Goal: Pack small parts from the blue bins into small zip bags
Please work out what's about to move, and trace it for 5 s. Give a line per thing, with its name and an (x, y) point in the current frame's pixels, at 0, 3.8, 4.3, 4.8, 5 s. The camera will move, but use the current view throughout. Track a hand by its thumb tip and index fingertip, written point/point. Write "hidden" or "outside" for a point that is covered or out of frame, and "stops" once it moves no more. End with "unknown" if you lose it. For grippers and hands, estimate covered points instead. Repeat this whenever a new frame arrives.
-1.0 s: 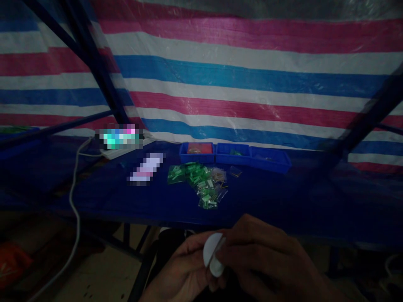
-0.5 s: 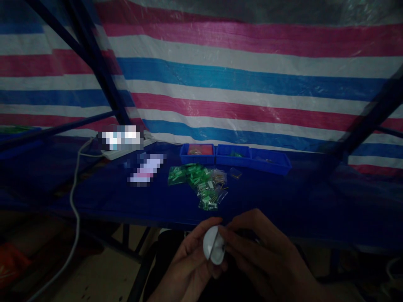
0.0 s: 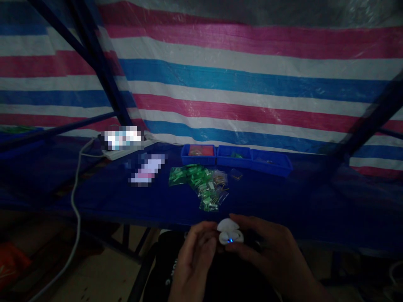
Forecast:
white earbud charging case: (230, 232) (112, 176) stops
right hand: (231, 250)/(229, 222) (204, 167)/(201, 159) (220, 179)/(215, 172) (216, 194)/(210, 184) (219, 185)/(219, 181)

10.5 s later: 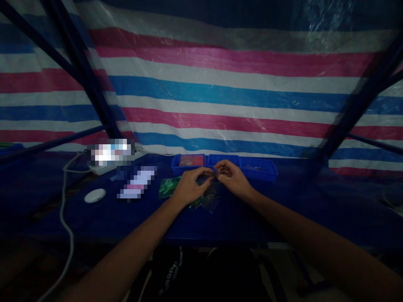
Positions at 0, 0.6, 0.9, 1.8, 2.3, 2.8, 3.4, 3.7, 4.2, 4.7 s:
small zip bag with green tint: (215, 173) (212, 173) (212, 172) (214, 174) (212, 175) (236, 155) hidden hidden hidden hidden
small clear zip bag: hidden hidden hidden hidden hidden hidden (209, 183) (212, 178) (217, 169) (214, 177)
left hand: (212, 179)/(215, 173) (209, 180)/(211, 170) (209, 173)/(208, 165) (212, 180)/(215, 173) (211, 179)/(216, 177) (215, 192)/(214, 182) (211, 183)/(213, 181) (213, 177)/(213, 174) (213, 179)/(215, 171) (212, 178)/(214, 176)
right hand: (219, 178)/(216, 169) (213, 180)/(212, 170) (215, 174)/(215, 168) (219, 174)/(215, 174) (214, 176)/(212, 167) (239, 156)/(236, 152) (231, 171)/(229, 168) (215, 185)/(215, 177) (219, 176)/(221, 166) (217, 178)/(217, 175)

